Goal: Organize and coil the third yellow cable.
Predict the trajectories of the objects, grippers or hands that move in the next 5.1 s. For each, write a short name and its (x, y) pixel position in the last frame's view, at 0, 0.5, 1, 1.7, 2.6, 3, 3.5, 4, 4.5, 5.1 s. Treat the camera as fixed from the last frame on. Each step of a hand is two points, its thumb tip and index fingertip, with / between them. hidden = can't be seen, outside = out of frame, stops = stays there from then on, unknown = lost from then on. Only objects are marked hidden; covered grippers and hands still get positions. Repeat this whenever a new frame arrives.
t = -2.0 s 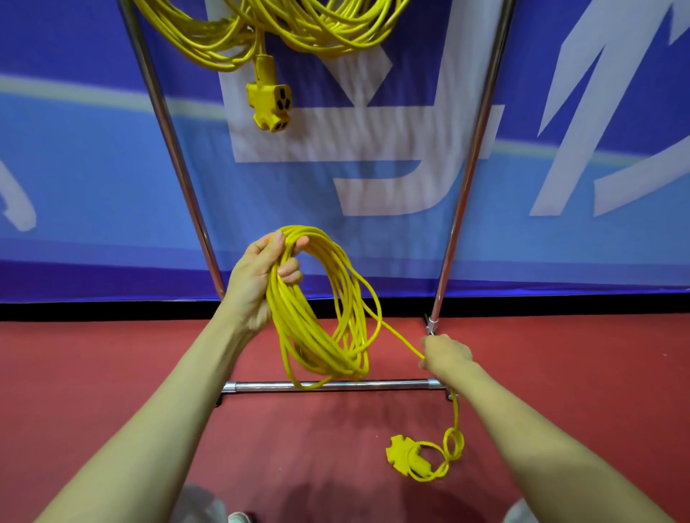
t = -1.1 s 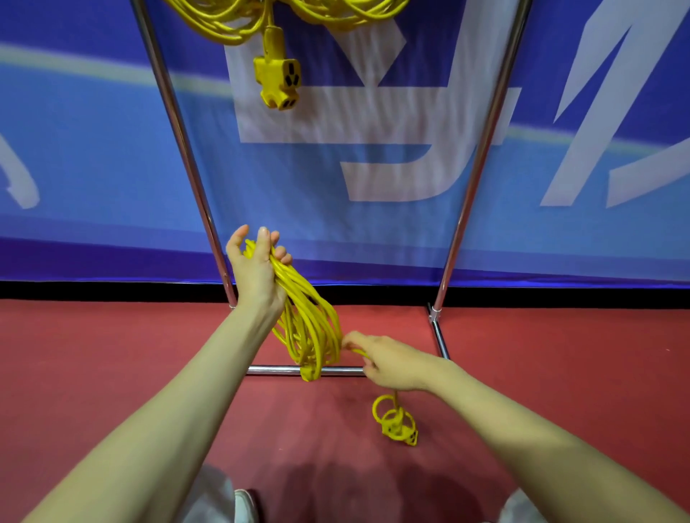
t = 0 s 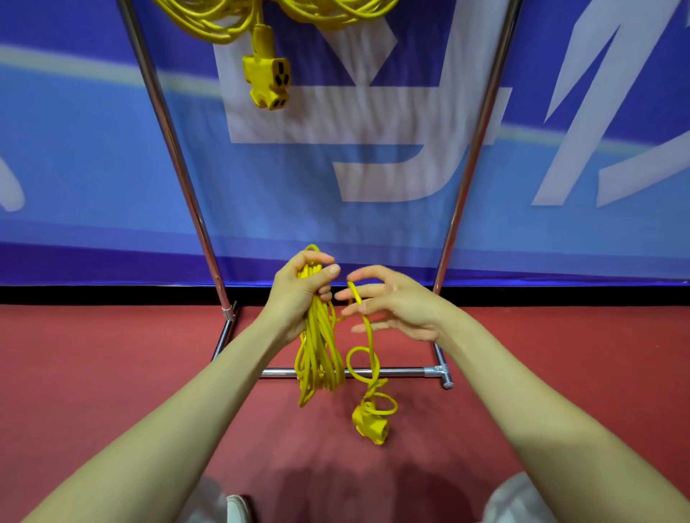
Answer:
yellow extension cord: (320, 340) (329, 361) (332, 350) (303, 362) (322, 356) (305, 344) (305, 349) (305, 359) (328, 361) (321, 363)
left hand: (336, 269)/(332, 264) (370, 307)/(364, 304) (355, 284)/(343, 284) (350, 306)/(353, 296) (321, 261)/(327, 269) (326, 261)/(332, 271) (339, 270)/(340, 281) (358, 292)/(350, 298) (378, 309)/(373, 311) (367, 302)/(377, 286)
right hand: (355, 311)/(346, 284) (372, 268)/(371, 257) (372, 360)/(358, 330) (396, 258)/(394, 268) (351, 322)/(351, 291) (395, 255)/(396, 255) (378, 267)/(377, 251) (377, 294)/(376, 276) (392, 271)/(403, 268) (362, 312)/(392, 263)

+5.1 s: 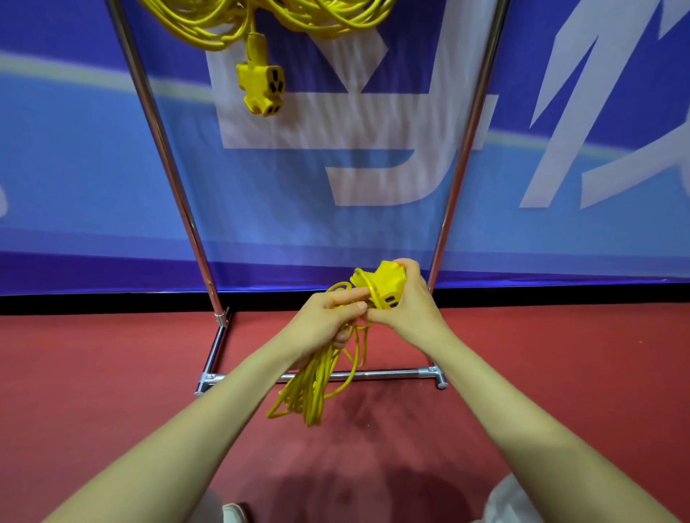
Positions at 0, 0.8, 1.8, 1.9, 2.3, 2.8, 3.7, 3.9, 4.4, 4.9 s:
yellow extension cord: (319, 367) (316, 361) (308, 360) (303, 360) (302, 357) (281, 364) (317, 374) (327, 366) (296, 374) (317, 370)
left hand: (363, 305)/(373, 289) (348, 276)/(348, 295) (331, 279)/(325, 288) (327, 281)/(322, 289) (322, 275)/(325, 283) (330, 292)/(328, 295) (363, 320)/(362, 323) (344, 293)/(353, 294) (331, 283)/(337, 303) (354, 296)/(348, 308)
right hand: (359, 315)/(388, 266) (334, 301)/(366, 259) (358, 278)/(352, 265) (374, 265)/(368, 258) (397, 295)/(380, 293) (384, 267)/(385, 250) (388, 282)/(387, 272) (369, 301)/(364, 294) (358, 308)/(370, 298) (383, 284)/(378, 286)

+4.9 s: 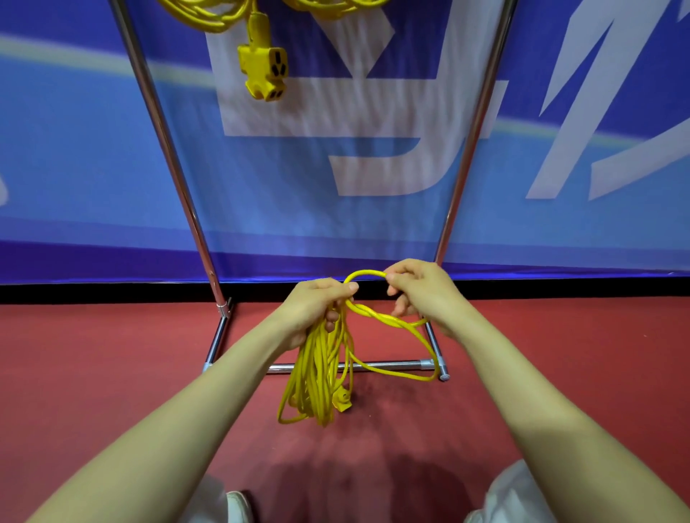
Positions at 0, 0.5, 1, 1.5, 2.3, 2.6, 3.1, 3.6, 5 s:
yellow extension cord: (320, 361) (278, 350) (322, 377) (315, 377) (321, 372) (307, 377) (320, 360) (318, 377) (319, 381)
left hand: (358, 287)/(352, 299) (336, 312)/(328, 318) (353, 291)/(347, 305) (346, 296)/(341, 311) (356, 310)/(352, 310) (362, 317)/(358, 319) (366, 312)/(365, 313) (365, 321)/(361, 326) (353, 323)/(356, 321)
right hand: (388, 275)/(383, 277) (386, 300)/(406, 310) (350, 317)/(352, 323) (356, 335)/(355, 321) (413, 282)/(402, 273) (367, 303)/(362, 298) (378, 257)/(371, 261) (412, 255)/(407, 257) (372, 275)/(391, 271)

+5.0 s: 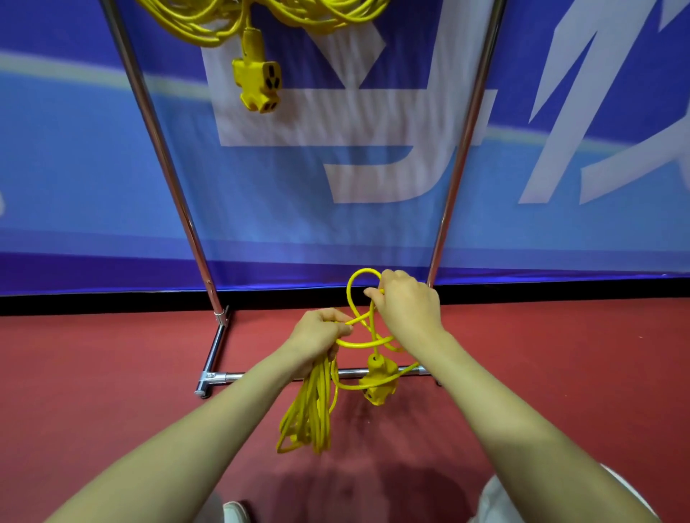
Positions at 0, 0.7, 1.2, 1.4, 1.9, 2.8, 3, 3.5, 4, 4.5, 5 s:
yellow extension cord: (316, 388) (304, 387) (330, 387) (310, 389) (311, 389) (297, 364) (298, 369) (314, 377) (289, 360) (311, 367) (320, 363)
left hand: (349, 330)/(352, 327) (354, 343)/(352, 317) (379, 352)/(373, 339) (381, 357)/(367, 342) (372, 358)/(360, 338) (313, 298)/(313, 300) (317, 302)/(315, 308) (346, 310)/(338, 316) (307, 285)/(305, 295) (321, 289)/(315, 299) (365, 321)/(361, 295)
right hand: (367, 281)/(386, 278) (382, 249)/(383, 262) (398, 243)/(397, 258) (406, 270)/(392, 263) (360, 328)/(363, 323) (372, 262)/(372, 263) (381, 252)/(377, 254) (377, 256)/(367, 258) (391, 315)/(392, 309) (344, 321)/(341, 317) (368, 263)/(361, 273)

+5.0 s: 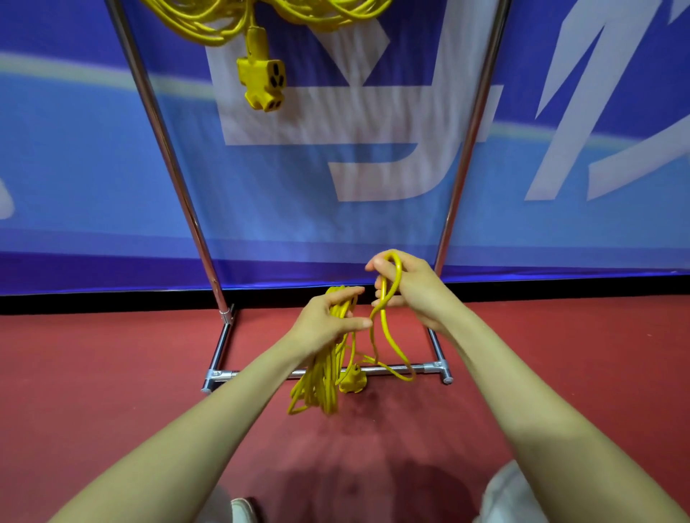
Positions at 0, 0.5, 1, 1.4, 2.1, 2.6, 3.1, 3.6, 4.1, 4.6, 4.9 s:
yellow extension cord: (327, 361) (306, 344) (308, 325) (318, 323) (308, 293) (339, 344) (321, 330) (279, 337) (283, 329) (298, 314) (301, 310)
left hand: (370, 319)/(367, 293) (334, 284)/(338, 269) (325, 288)/(329, 258) (308, 268)/(315, 236) (291, 223)/(285, 214) (363, 307)/(348, 282) (341, 277)/(329, 262) (301, 250)/(302, 261) (275, 239)/(282, 244) (259, 229)/(269, 240) (259, 222)/(269, 231)
right hand: (374, 261)/(367, 271) (434, 279)/(435, 268) (369, 319)/(387, 258) (362, 321)/(367, 291) (395, 297)/(401, 299) (377, 261)/(381, 263) (336, 334)/(336, 334) (390, 290)/(386, 293) (403, 333)/(398, 324) (398, 359)/(391, 352) (405, 344)/(398, 337)

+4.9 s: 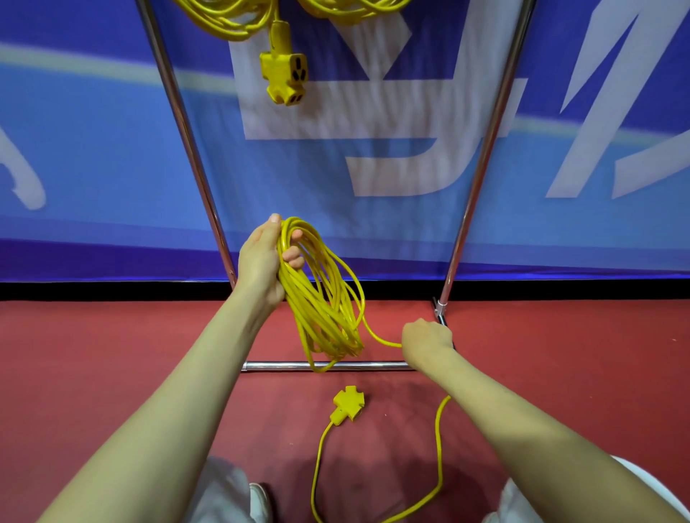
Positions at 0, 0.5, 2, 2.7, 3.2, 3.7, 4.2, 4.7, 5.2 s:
yellow extension cord: (318, 302) (315, 297) (331, 331) (352, 349) (332, 327) (366, 359) (333, 331) (334, 319) (323, 321)
left hand: (279, 215)/(289, 224) (276, 214)/(290, 225) (338, 245)/(343, 254) (384, 303)/(372, 266) (354, 274)/(340, 245) (392, 317)/(386, 287) (362, 284)/(350, 252) (355, 273)/(337, 241) (342, 261)/(315, 238)
right hand: (420, 339)/(413, 332) (386, 344)/(377, 337) (358, 307)/(376, 297) (376, 289)/(391, 274) (390, 277)/(392, 274) (389, 252)/(388, 252) (358, 348)/(348, 334) (370, 320)/(371, 329) (380, 305)/(374, 312)

